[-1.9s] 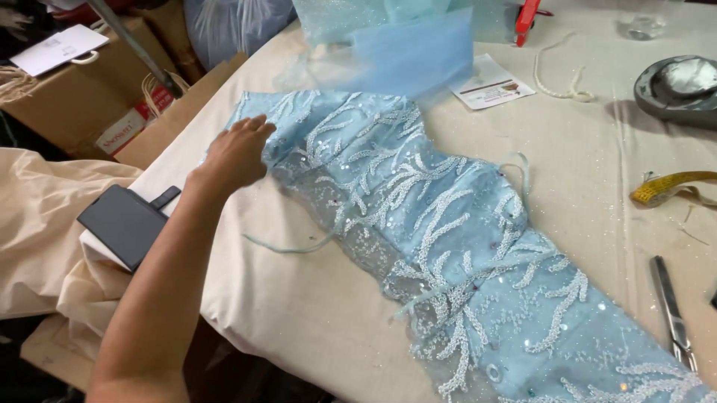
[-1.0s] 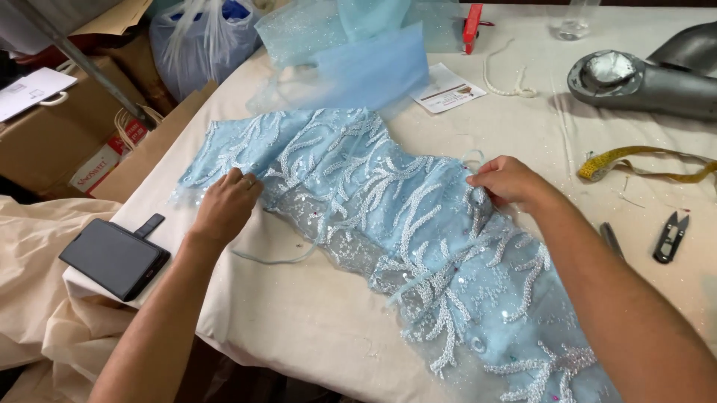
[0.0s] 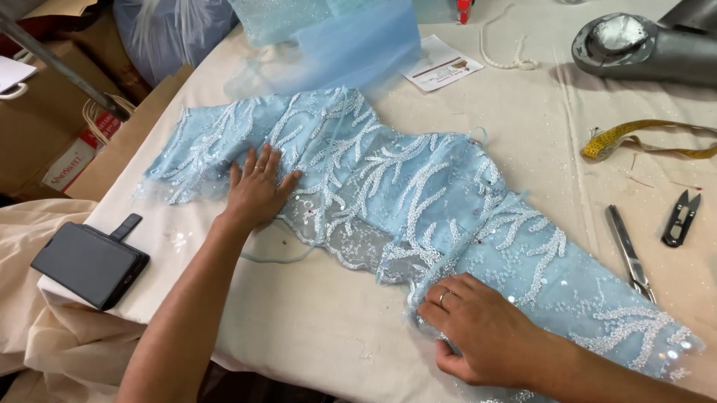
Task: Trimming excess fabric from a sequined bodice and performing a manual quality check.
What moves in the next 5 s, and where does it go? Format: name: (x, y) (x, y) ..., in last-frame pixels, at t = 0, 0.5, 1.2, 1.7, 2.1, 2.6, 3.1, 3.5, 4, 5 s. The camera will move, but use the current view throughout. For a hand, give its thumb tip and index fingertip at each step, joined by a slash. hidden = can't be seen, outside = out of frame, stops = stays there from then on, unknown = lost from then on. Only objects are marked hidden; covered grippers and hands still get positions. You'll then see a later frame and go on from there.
light blue sequined bodice: (387, 196) (389, 197) (390, 190) (389, 193) (381, 194) (383, 194) (377, 188) (376, 187) (378, 185) (384, 180)
left hand: (299, 173)/(278, 149) (302, 174)/(279, 148) (347, 227)/(329, 175) (348, 296)/(356, 234) (318, 257)/(320, 207) (234, 172)/(201, 168) (226, 166)/(218, 162) (216, 159)/(181, 158) (214, 164)/(184, 142) (167, 142)/(137, 142)
right hand: (436, 348)/(424, 314) (455, 368)/(447, 345) (417, 360)/(393, 267) (406, 354)/(385, 271) (414, 371)/(383, 273) (342, 235)/(339, 223) (319, 275)/(308, 216) (315, 263)/(308, 214) (274, 253)/(278, 199) (221, 216)/(237, 166)

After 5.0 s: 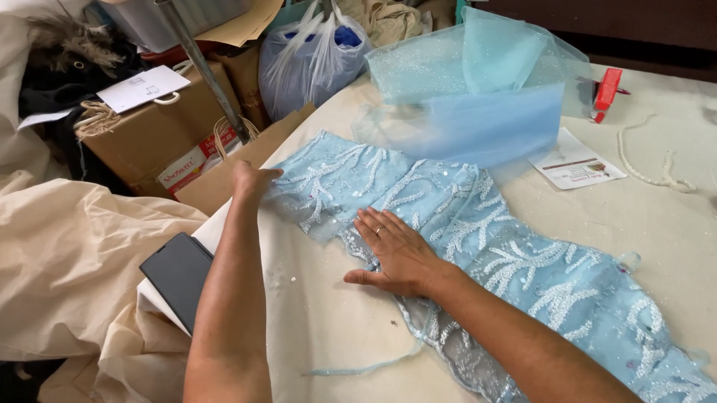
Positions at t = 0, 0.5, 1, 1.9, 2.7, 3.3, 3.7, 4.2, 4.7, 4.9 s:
light blue sequined bodice: (504, 276) (507, 270) (504, 269) (504, 270) (496, 262) stops
left hand: (283, 175)/(254, 167) (288, 158)/(281, 150) (287, 154)/(295, 149) (281, 156)/(279, 137) (338, 227)/(343, 225) (344, 227)/(343, 229) (348, 226)/(344, 226) (338, 214)/(337, 214) (279, 185)/(284, 167) (304, 208)/(311, 194)
right hand: (341, 281)/(357, 224) (337, 276)/(351, 226) (342, 276)/(345, 230) (343, 277)/(341, 236) (349, 274)/(354, 246) stops

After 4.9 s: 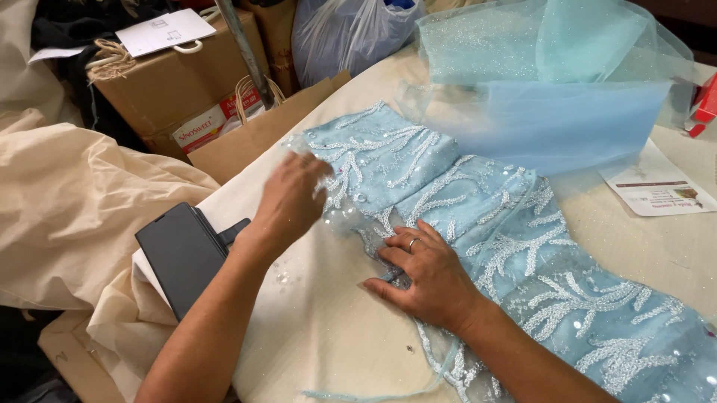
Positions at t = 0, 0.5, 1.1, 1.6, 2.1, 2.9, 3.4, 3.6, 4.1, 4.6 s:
left hand: (323, 196)/(333, 180) (359, 233)/(355, 233) (360, 231)/(354, 232) (361, 228)/(356, 227) (365, 233)/(358, 231) (366, 232)/(360, 231) (365, 229)/(360, 228) (365, 228)/(359, 225) (366, 225)/(359, 222) (365, 235)/(359, 229)

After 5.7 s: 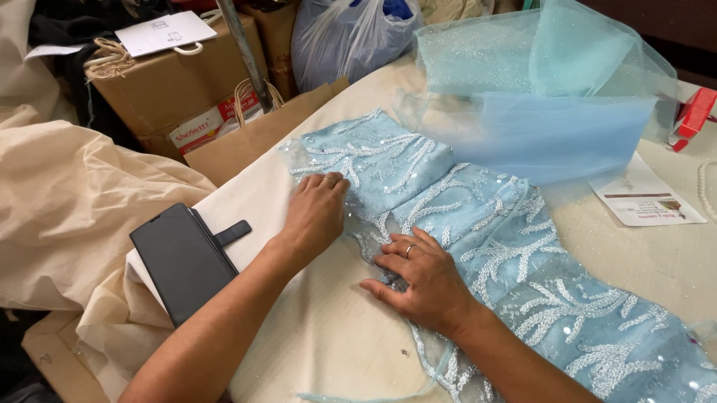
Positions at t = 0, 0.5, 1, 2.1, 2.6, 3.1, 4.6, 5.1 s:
light blue sequined bodice: (549, 307) (552, 308) (554, 308) (532, 314) (536, 319) (541, 319) (557, 307) (595, 375)
left hand: (338, 201)/(350, 189) (377, 211)/(374, 212) (294, 162)/(283, 153) (309, 167)/(283, 158) (307, 152)/(303, 148) (306, 152)/(302, 148) (310, 151)/(297, 144) (424, 185)/(408, 155)

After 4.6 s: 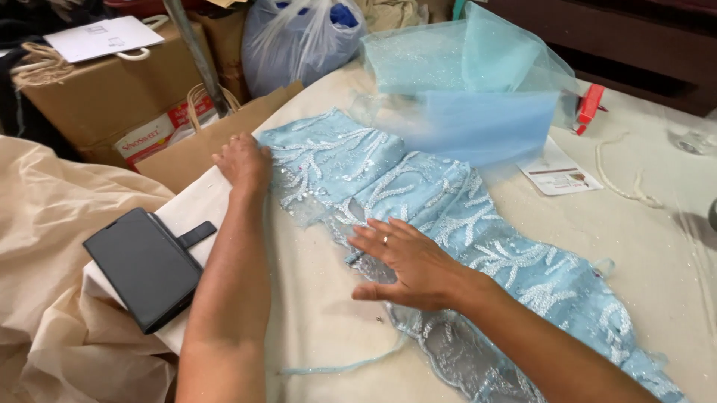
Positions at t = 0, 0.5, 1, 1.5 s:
light blue sequined bodice: (487, 260) (513, 299) (533, 314) (535, 318)
left hand: (265, 149)/(252, 144) (372, 168)/(356, 145) (438, 277)/(407, 219) (440, 277)/(407, 219)
right hand: (349, 297)/(347, 240) outside outside outside

